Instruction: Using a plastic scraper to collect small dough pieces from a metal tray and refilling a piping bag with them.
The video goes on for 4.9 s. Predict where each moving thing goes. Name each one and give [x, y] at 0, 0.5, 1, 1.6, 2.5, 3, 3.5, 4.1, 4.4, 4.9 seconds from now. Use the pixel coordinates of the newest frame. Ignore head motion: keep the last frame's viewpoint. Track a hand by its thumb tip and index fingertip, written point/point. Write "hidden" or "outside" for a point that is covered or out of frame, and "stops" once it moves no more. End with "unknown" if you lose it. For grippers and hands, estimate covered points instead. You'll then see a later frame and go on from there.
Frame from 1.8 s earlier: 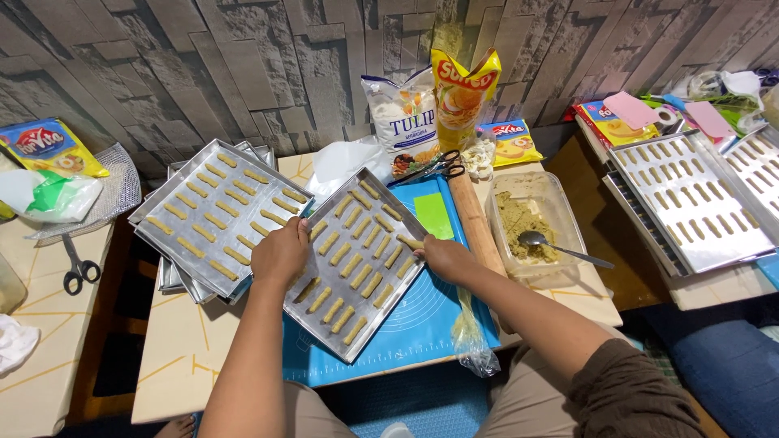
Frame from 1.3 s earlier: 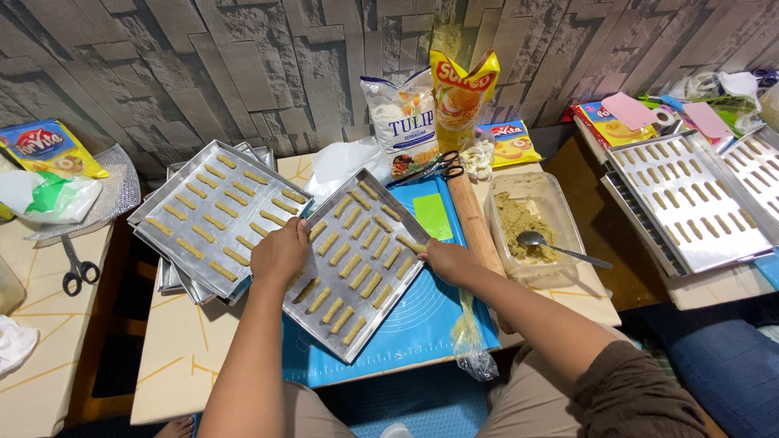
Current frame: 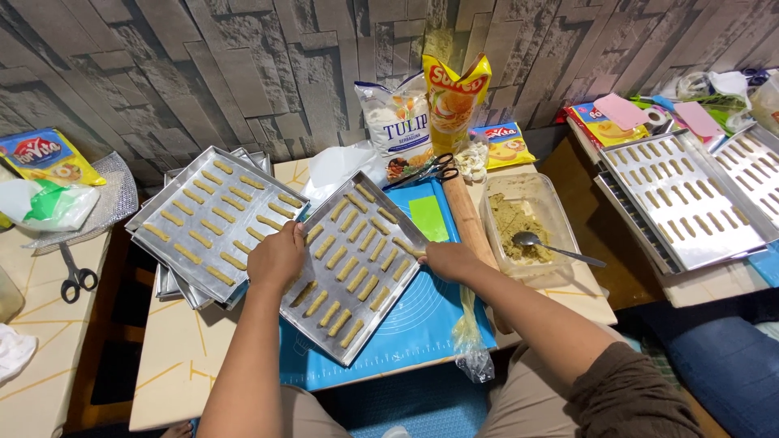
metal baking tray with dough strips: [352, 268] [353, 267] [352, 267] [352, 266] [353, 267] [354, 266] [354, 266] [353, 266] [355, 266] [363, 286]
plastic piping bag with dough: [466, 301] [466, 288] [462, 289] [460, 288] [463, 290] [466, 292] [467, 292] [468, 291] [478, 266] [493, 238]
left hand: [297, 225]/[296, 234] [296, 225]/[296, 234] [298, 224]/[296, 234] [298, 224]/[297, 233] [297, 224]/[296, 233] [298, 225]/[296, 233] [298, 225]/[295, 232] [296, 224]/[297, 233] [296, 223]/[296, 232] [315, 234]/[316, 240]
right hand: [419, 258]/[434, 259] [414, 240]/[431, 243] [413, 244]/[428, 243] [413, 242]/[427, 245] [423, 247]/[434, 249] [424, 248]/[437, 250] [425, 250]/[438, 252] [425, 249]/[441, 251] [431, 221]/[448, 225] [473, 183]/[485, 186]

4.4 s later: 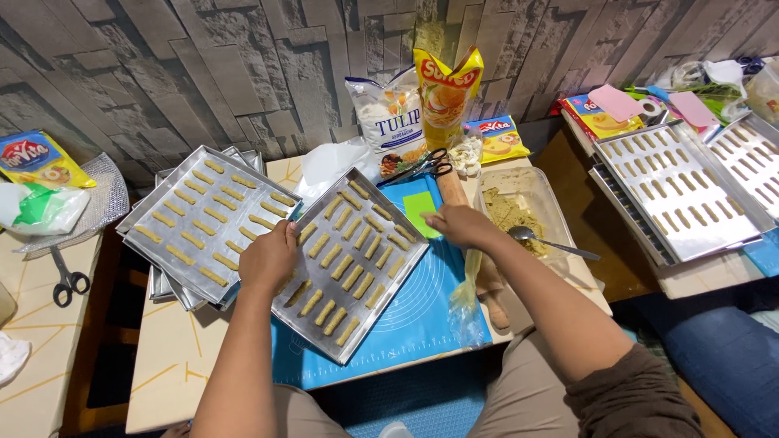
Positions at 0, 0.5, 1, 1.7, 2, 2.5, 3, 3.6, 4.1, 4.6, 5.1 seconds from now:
metal baking tray with dough strips: [349, 265] [357, 284] [361, 288] [361, 291] stops
plastic piping bag with dough: [472, 262] [488, 234] [490, 235] [479, 217] [467, 226] [444, 244] [437, 252] [439, 245] [434, 234] [434, 234] [436, 219]
green plastic scraper: [420, 213] [420, 213] [420, 213] [420, 213] [420, 213] [420, 213] [420, 213] [420, 213] [420, 213] [420, 213] [417, 191]
left hand: [289, 223]/[290, 232] [308, 233]/[311, 240] [315, 234]/[320, 245] [315, 250]/[324, 238] [322, 252]/[333, 240] [326, 244]/[338, 233] [288, 241]/[300, 224] [295, 244]/[306, 230] [298, 243]/[310, 228] [310, 250]/[323, 237] [323, 254]/[325, 242]
right hand: [424, 218]/[442, 222] [466, 179]/[479, 182] [467, 181]/[476, 182] [482, 186]/[472, 157] [453, 198]/[453, 175] [435, 220]/[427, 201] [426, 220]/[418, 207] [422, 238]/[412, 224] [418, 222]/[420, 226] [412, 227]/[418, 231] [426, 214]/[428, 203]

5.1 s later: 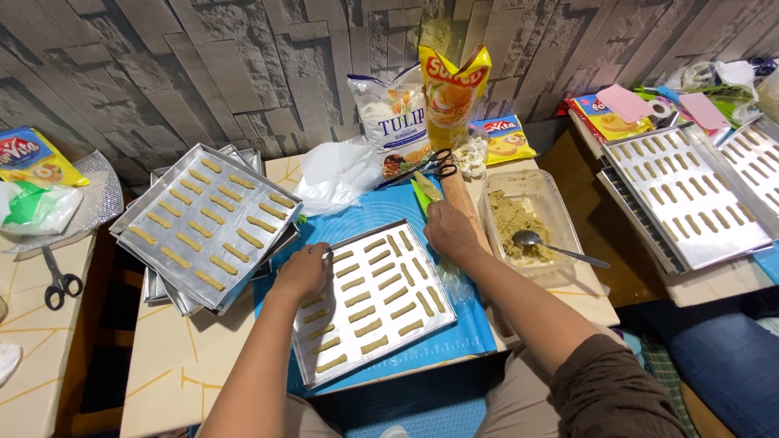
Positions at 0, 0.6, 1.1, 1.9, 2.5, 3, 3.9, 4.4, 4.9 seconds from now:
plastic piping bag with dough: [442, 227] [400, 238] stops
green plastic scraper: [424, 200] [395, 218] [387, 258] [385, 255] [389, 256] [389, 254] [387, 249] [395, 282] [389, 271]
left hand: [324, 260]/[326, 247] [315, 252]/[316, 240] stops
right hand: [430, 219]/[432, 208] [425, 216]/[421, 205] [413, 244]/[408, 244] [410, 239]/[398, 238] [417, 234]/[401, 235] [416, 234]/[397, 229] [425, 237]/[406, 225] [428, 270]/[409, 256] [422, 265]/[419, 259]

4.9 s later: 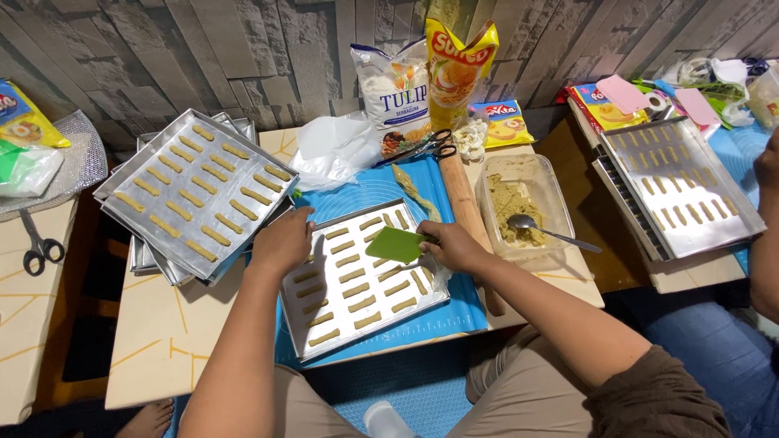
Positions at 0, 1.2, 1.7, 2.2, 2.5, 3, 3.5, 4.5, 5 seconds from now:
green plastic scraper: [396, 245] [405, 249] [406, 245] [406, 250] [407, 258] [406, 254] [406, 268] [415, 258] [414, 282]
right hand: [420, 243]/[418, 237] [429, 241]/[422, 232] [432, 239]/[420, 227] [431, 236]/[410, 224] [428, 232]/[408, 233] [431, 251]/[432, 244] [431, 260]/[433, 260] [447, 252]/[437, 246] [440, 279]/[442, 272]

